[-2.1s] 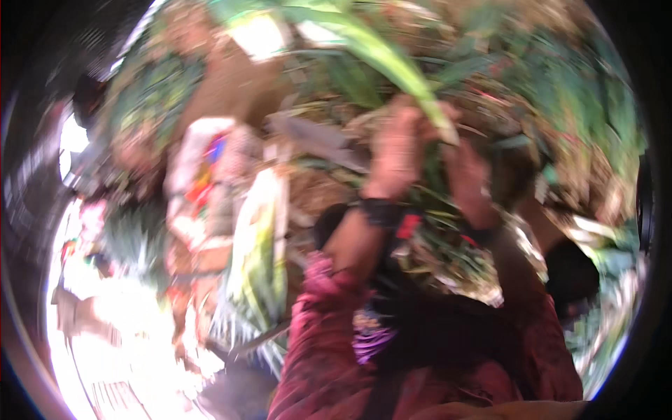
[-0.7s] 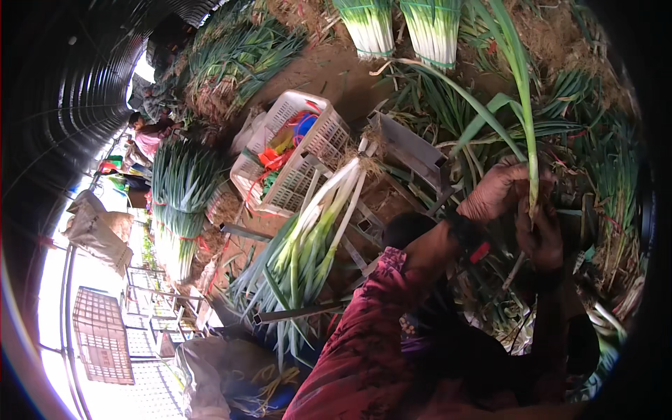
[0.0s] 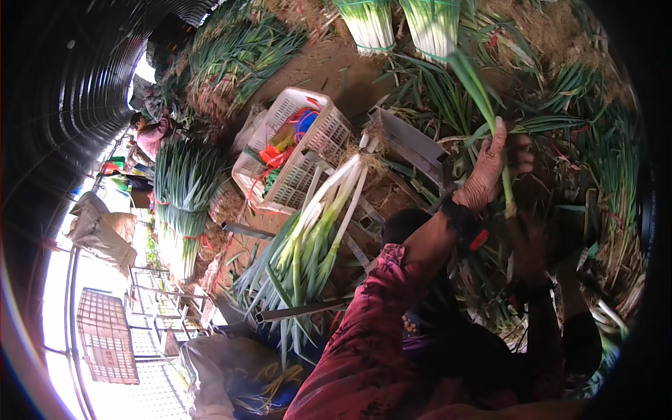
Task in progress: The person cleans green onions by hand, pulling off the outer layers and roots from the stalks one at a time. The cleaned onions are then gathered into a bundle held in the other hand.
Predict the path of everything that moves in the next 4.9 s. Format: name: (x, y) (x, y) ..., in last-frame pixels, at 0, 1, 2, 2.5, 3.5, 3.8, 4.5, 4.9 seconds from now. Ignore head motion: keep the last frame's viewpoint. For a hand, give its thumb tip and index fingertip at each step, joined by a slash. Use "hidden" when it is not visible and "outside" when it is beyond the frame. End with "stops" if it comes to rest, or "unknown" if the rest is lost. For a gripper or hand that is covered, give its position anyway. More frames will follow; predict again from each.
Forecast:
green onion with slender white stalk: (495, 128) (487, 117) (502, 120) (484, 122) (412, 127) (415, 130) (436, 129) (442, 143)
left hand: (493, 118)/(511, 125) (489, 121)/(506, 124) (501, 115)/(505, 130) (487, 117)/(498, 120) (375, 88)/(394, 89) (381, 95)/(398, 97) (426, 101)/(441, 109) (425, 120)/(440, 127)
right hand: (510, 221)/(508, 214) (511, 207)/(517, 193) (520, 209)/(520, 186) (504, 206)/(508, 189) (517, 298)/(519, 293) (523, 232)/(527, 222) (514, 232)/(515, 234) (489, 185)/(489, 178)

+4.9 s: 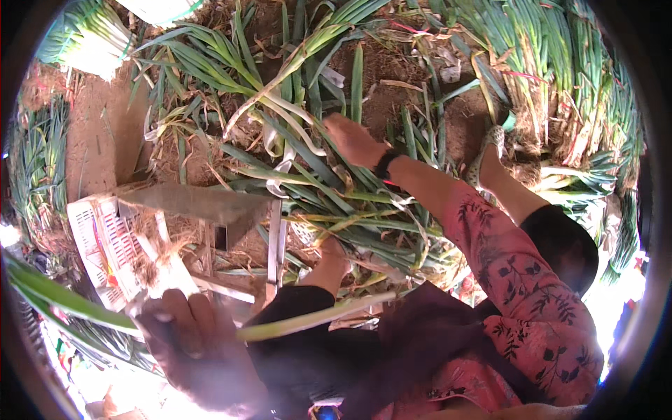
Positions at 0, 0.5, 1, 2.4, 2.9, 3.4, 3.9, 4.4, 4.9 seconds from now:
green onion with slender white stalk: (189, 330) (200, 311) (230, 323) (309, 311) (302, 319) (210, 324) (250, 285) (228, 295) (200, 339)
thick green onion with dry outer skin: (297, 59) (320, 65) (419, 146) (446, 379) (426, 351) (294, 298) (410, 353) (402, 382) (287, 326)
left hand: (135, 317)/(160, 317) (156, 295)/(183, 289) (172, 301)/(201, 286) (348, 284)/(344, 244) (330, 292)/(317, 226) (125, 316)/(146, 274) (195, 249)/(200, 233) (133, 286)/(148, 270) (122, 354)/(132, 290)
right hand: (329, 136)/(323, 127) (315, 107)/(305, 99) (393, 189)/(398, 178) (440, 270)/(454, 249) (441, 228)/(438, 222) (453, 232)/(459, 216) (433, 257)/(444, 251) (424, 286)/(427, 283) (465, 218)/(462, 203)

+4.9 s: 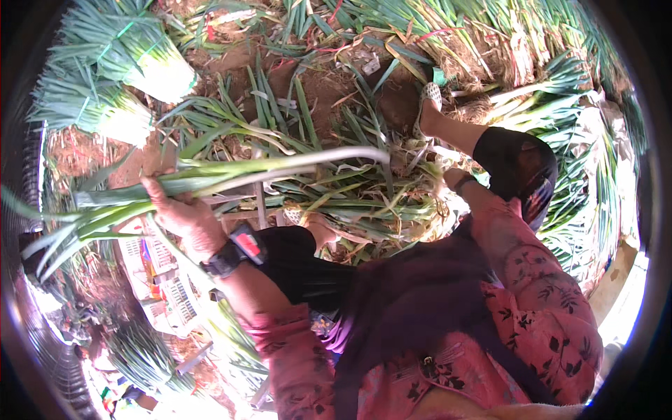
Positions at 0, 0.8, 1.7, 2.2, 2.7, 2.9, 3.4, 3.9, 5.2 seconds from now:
green onion with slender white stalk: (184, 196) (203, 189) (180, 204) (206, 176) (419, 92) (573, 104) hidden hidden hidden
thick green onion with dry outer skin: (215, 174) (222, 172) (175, 211) (219, 176) (423, 87) (577, 99) hidden hidden hidden
left hand: (150, 176)/(163, 169) (162, 163)/(174, 153) (143, 194)/(152, 199) (193, 153)/(207, 145) (453, 64)/(434, 26) (566, 159)/(549, 97) (247, 124)/(254, 120) (160, 183)/(169, 162) (179, 192)/(187, 183)
right hand: (435, 172)/(427, 160) (350, 191)/(351, 175) (413, 190)/(414, 187) (309, 196)/(280, 167) (436, 175)/(428, 161) (556, 166)/(554, 163) (558, 201)/(560, 197) (340, 132)/(338, 129) (280, 152)/(282, 149)

